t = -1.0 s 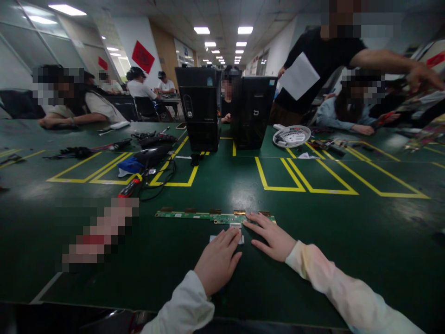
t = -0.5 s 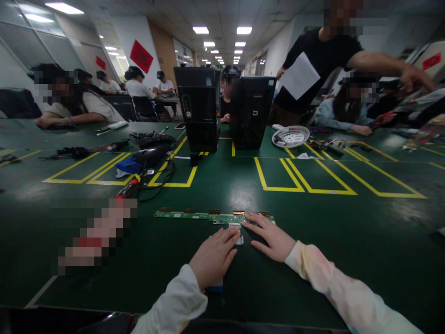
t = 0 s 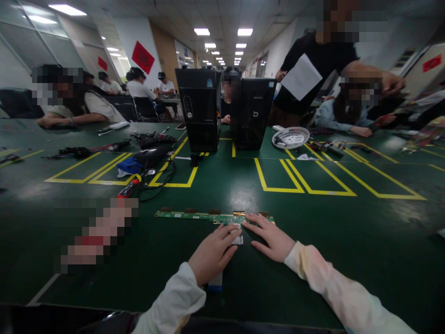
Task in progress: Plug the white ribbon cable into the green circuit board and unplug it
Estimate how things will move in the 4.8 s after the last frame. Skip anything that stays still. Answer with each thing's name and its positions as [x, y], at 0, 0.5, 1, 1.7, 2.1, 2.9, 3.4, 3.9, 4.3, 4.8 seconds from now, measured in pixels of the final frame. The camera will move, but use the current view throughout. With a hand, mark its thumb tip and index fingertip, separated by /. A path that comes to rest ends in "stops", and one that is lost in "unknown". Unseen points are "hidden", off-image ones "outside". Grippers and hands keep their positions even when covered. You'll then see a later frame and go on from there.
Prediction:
white ribbon cable: [217, 255] [218, 254] [218, 254] [281, 237] [313, 219] [342, 211] [341, 218] [344, 226] [309, 230] [207, 257]
long green circuit board: [214, 217] [214, 218] [213, 220] [304, 232] [337, 220] [361, 208] [365, 211] [371, 218] stops
left hand: [235, 247]/[243, 231] [178, 258]/[181, 239] [174, 258]/[175, 240] stops
right hand: [253, 243]/[243, 224] [250, 238]/[238, 227] [242, 253]/[233, 233] [303, 263]/[304, 242] [333, 238]/[339, 227] [359, 221]/[367, 225] [362, 224]/[363, 229] [364, 234]/[369, 232] [325, 246]/[322, 231] [229, 270]/[220, 244]

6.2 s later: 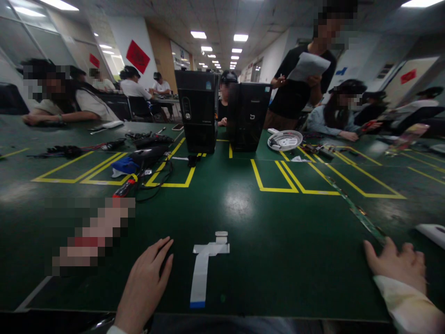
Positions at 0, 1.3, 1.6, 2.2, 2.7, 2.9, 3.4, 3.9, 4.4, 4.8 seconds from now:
white ribbon cable: [202, 264] [202, 264] [202, 264] [202, 264] [202, 264] [202, 264] [202, 264] [211, 249] [220, 241] [220, 241]
long green circuit board: [363, 217] hidden hidden [262, 200] [222, 208] [222, 208] [222, 208] [217, 215] stops
left hand: [173, 258]/[172, 240] [172, 257]/[172, 240] [173, 257]/[172, 240] [173, 257]/[172, 240] [173, 257]/[173, 240] [173, 257]/[173, 240] [198, 264]/[202, 245] [235, 264]/[237, 244] [246, 254]/[245, 234] [246, 252]/[244, 233]

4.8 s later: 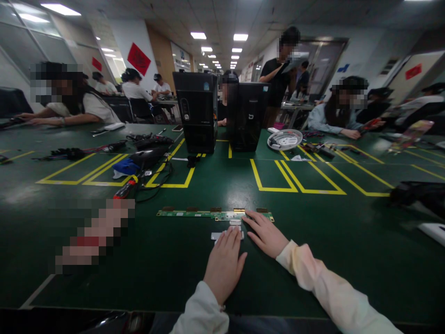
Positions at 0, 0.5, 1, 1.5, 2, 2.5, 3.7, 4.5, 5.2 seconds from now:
white ribbon cable: [218, 240] [219, 239] [221, 251] [222, 252] [221, 252] [221, 250] [221, 250] [287, 242] [349, 220]
long green circuit board: [215, 215] [215, 215] [216, 215] [215, 215] [215, 214] [215, 215] [215, 215] [310, 232] [380, 231]
left hand: [244, 252]/[242, 232] [242, 252]/[243, 232] [238, 247]/[244, 233] [234, 241]/[244, 233] [234, 238]/[244, 234] [219, 243]/[227, 232] [184, 255]/[186, 239] stops
right hand: [249, 232]/[242, 218] [248, 233]/[242, 218] [250, 234]/[242, 218] [250, 235]/[243, 218] [250, 235]/[242, 218] [249, 234]/[242, 218] [244, 247]/[235, 228] [313, 268]/[311, 245] [364, 237]/[374, 236]

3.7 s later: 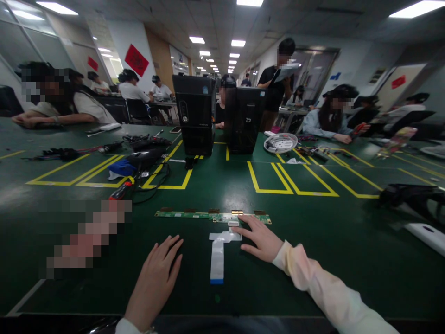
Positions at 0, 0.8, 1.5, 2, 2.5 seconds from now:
white ribbon cable: [219, 250] [283, 243] [341, 221] [341, 218] [344, 230]
long green circuit board: [213, 216] [305, 233] [370, 231] [373, 228] [373, 227]
right hand: [241, 248]/[233, 229] [308, 268]/[306, 246] [356, 238]/[365, 237] [355, 232]/[364, 232] [356, 234]/[364, 236]

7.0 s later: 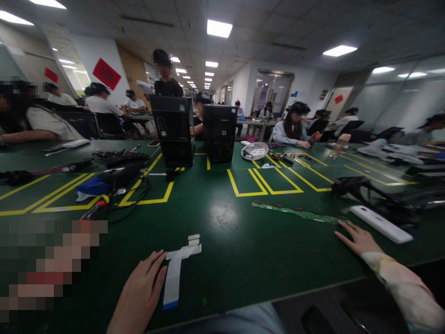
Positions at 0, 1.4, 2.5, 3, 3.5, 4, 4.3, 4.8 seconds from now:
white ribbon cable: [177, 264] [191, 252] [196, 255] [198, 250] [198, 250] [198, 249] [198, 248] [201, 258]
long green circuit board: [303, 214] [203, 217] [194, 224] stops
left hand: [166, 270]/[164, 253] [195, 261]/[196, 245] [219, 262]/[219, 243] [222, 257]/[221, 239] [222, 256]/[221, 238] [218, 254]/[222, 238] [216, 251]/[222, 238] [215, 247]/[223, 236]
right hand: [338, 228]/[338, 224] [230, 232]/[229, 217] [223, 238]/[220, 223] [225, 239]/[220, 225] [228, 236]/[220, 225] stops

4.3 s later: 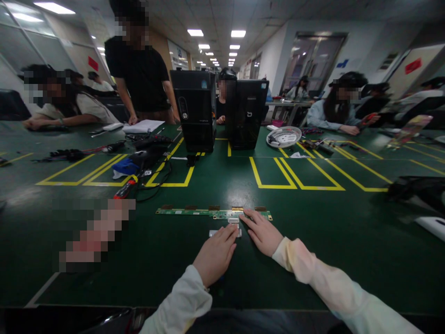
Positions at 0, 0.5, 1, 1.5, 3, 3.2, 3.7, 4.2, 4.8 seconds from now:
white ribbon cable: [216, 237] [219, 247] [219, 247] [219, 247] [355, 216] [358, 213] [359, 221] [326, 230] [274, 244]
long green circuit board: [213, 213] [214, 214] [214, 214] [212, 214] [376, 212] [376, 209] stops
left hand: [235, 244]/[242, 231] [234, 239]/[242, 229] [187, 251]/[192, 234] [181, 257]/[183, 238] stops
right hand: [250, 230]/[240, 217] [251, 230]/[239, 216] [249, 230]/[237, 219] [240, 242]/[232, 225] [376, 236]/[380, 230] [378, 229]/[386, 227] [378, 228]/[385, 229] unknown

